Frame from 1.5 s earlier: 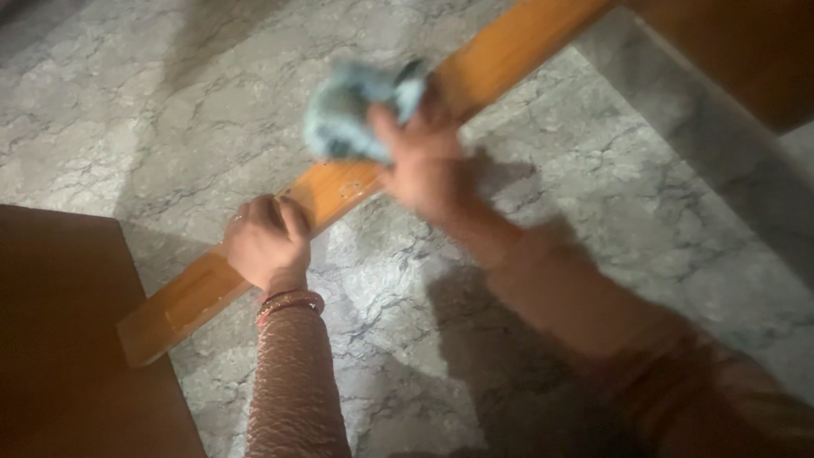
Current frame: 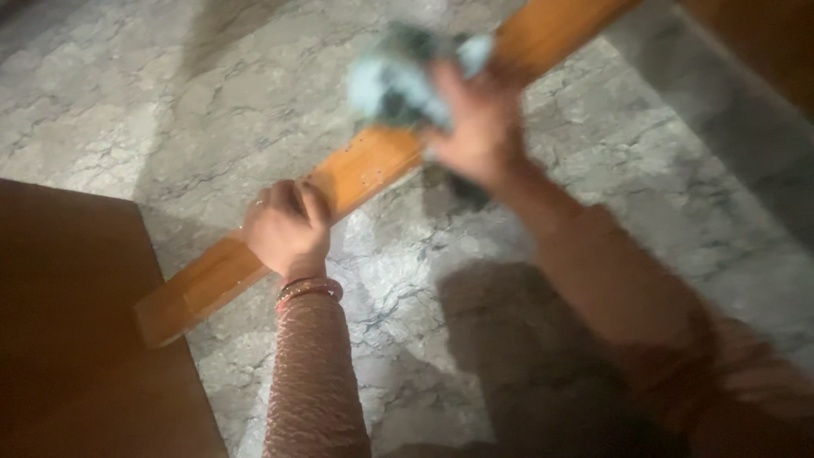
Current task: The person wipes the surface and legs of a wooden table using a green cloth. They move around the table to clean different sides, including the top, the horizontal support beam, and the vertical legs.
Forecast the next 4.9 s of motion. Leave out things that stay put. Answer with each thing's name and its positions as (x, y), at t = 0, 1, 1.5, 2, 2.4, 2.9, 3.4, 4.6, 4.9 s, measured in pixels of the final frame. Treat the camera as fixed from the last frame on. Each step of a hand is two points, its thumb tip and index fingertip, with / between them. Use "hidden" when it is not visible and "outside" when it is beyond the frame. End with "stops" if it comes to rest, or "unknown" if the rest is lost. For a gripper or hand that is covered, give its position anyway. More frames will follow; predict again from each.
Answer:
green cloth: (410, 79) (367, 114) (486, 39) (378, 98) (362, 119) (496, 33) (351, 119) (281, 201) (215, 258)
left hand: (305, 181)/(299, 193) (303, 179)/(298, 193) (304, 179)/(296, 190) (303, 178)/(298, 192) (304, 179)/(299, 193) (305, 179)/(299, 193) (310, 178)/(301, 189) (304, 205)/(228, 174) (239, 266)/(166, 256)
right hand: (422, 120)/(440, 64) (384, 166)/(390, 106) (487, 67)/outside (387, 150)/(400, 83) (376, 165)/(384, 107) (503, 55)/outside (357, 167)/(372, 104) (385, 141)/(380, 90) (384, 148)/(381, 101)

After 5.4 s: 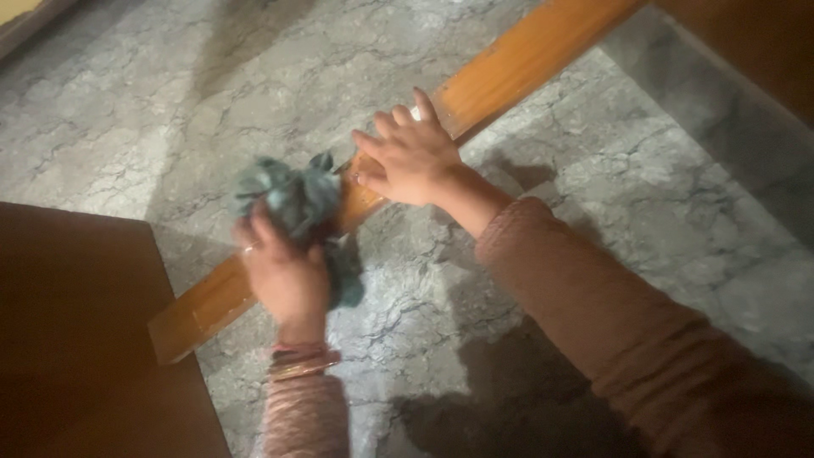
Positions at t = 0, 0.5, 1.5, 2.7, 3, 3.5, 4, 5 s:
green cloth: (295, 207) (187, 291) (204, 283) (267, 241) (304, 230) (191, 301) (288, 229) (238, 265)
left hand: (311, 244)/(259, 205) (211, 316)/(157, 306) (235, 318)/(174, 293) (287, 275)/(218, 260) (322, 260)/(255, 235) (213, 321)/(161, 331) (317, 258)/(247, 248) (261, 294)/(190, 294)

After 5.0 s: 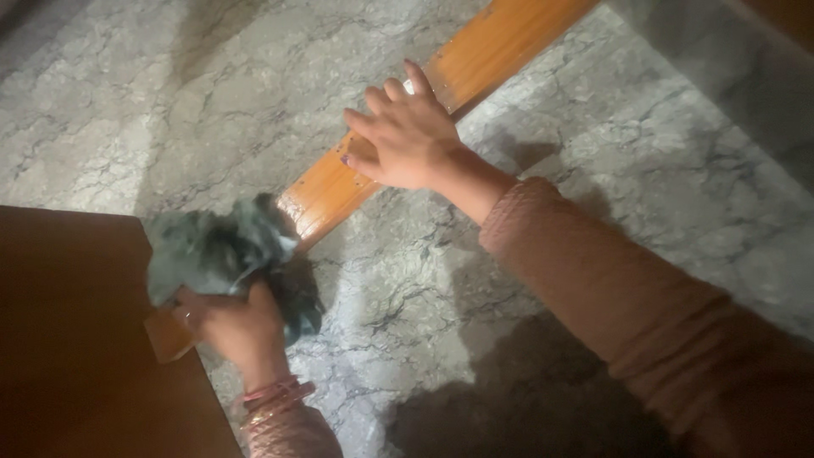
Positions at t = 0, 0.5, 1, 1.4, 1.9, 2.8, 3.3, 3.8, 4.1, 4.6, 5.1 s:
green cloth: (229, 258) (270, 231) (270, 231) (280, 241) (269, 279) (555, 443) outside (515, 437) (462, 432) (378, 389) (357, 327)
left hand: (255, 286)/(182, 289) (301, 252)/(235, 249) (298, 252)/(232, 250) (309, 266)/(232, 259) (315, 295)/(216, 286) unknown
right hand: (348, 157)/(350, 107) (347, 160)/(350, 109) (349, 161)/(351, 110) (353, 170)/(350, 109) (262, 231)/(277, 240) (596, 269)/(519, 205) (541, 419)/(549, 233) (547, 359)/(498, 305) (524, 436)/(450, 414) (456, 456)/(388, 438) (416, 396)/(337, 350)

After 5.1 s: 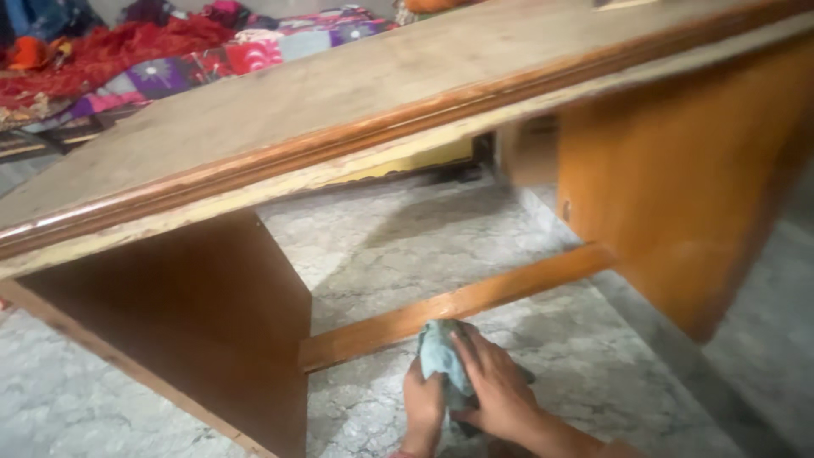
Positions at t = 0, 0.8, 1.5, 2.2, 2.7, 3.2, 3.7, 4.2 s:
green cloth: (444, 358) (435, 325) (484, 316) (388, 352) (440, 341) (181, 307) (240, 367) (117, 339)
left hand: (437, 372)/(436, 353) (447, 362)/(401, 335) (447, 364)/(408, 335) (449, 369)/(407, 336) (422, 369)/(381, 340) (228, 379)/(127, 365) (256, 384)/(163, 385) (153, 397)/(125, 387)
right hand: (458, 412)/(456, 331) (458, 341)/(453, 298) (484, 315)/(472, 293) (409, 384)/(395, 350) (432, 347)/(425, 328) (212, 354)/(221, 296) (247, 396)/(238, 362) (122, 372)/(108, 322)

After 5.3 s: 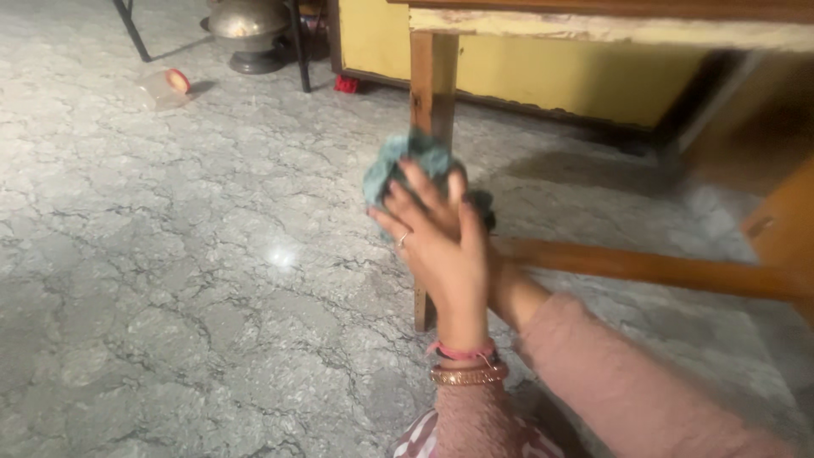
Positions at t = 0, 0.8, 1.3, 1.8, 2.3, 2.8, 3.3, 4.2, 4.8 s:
green cloth: (413, 176) (422, 108) (412, 119) (425, 128) (428, 138) (421, 192) (418, 132) (421, 176) (410, 210)
left hand: (465, 201)/(387, 185) (500, 189)/(394, 151) (509, 195)/(402, 161) (493, 206)/(394, 176) (511, 193)/(415, 159) (483, 221)/(390, 218) (507, 205)/(406, 168) (487, 203)/(408, 183) (477, 220)/(407, 220)
right hand: (387, 189)/(391, 141) (398, 165)/(405, 111) (403, 175)/(397, 143) (420, 208)/(410, 168) (403, 205)/(408, 166) (399, 236)/(393, 208) (415, 211)/(414, 168) (431, 205)/(435, 171) (423, 226)/(419, 188)

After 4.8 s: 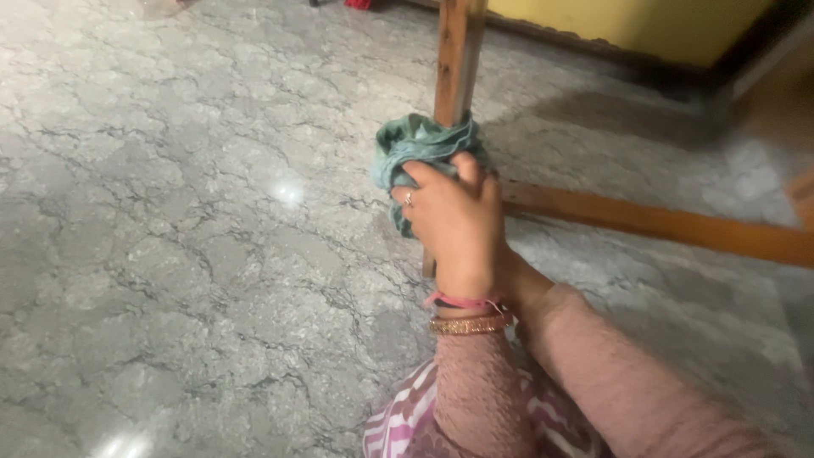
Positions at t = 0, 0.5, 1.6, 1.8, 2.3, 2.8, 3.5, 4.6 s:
green cloth: (424, 155) (426, 96) (419, 153) (411, 178) (408, 109) (409, 193) (420, 154) (414, 227)
left hand: (495, 176)/(418, 167) (537, 157)/(435, 114) (496, 157)/(393, 149) (478, 186)/(390, 185) (495, 155)/(393, 143) (460, 182)/(399, 201) (479, 151)/(389, 160) (473, 200)/(393, 195)
right hand: (437, 174)/(438, 131) (414, 159)/(433, 104) (472, 166)/(413, 159) (461, 182)/(410, 183) (437, 167)/(431, 141) (455, 191)/(420, 193) (466, 157)/(414, 153) (458, 189)/(428, 188)

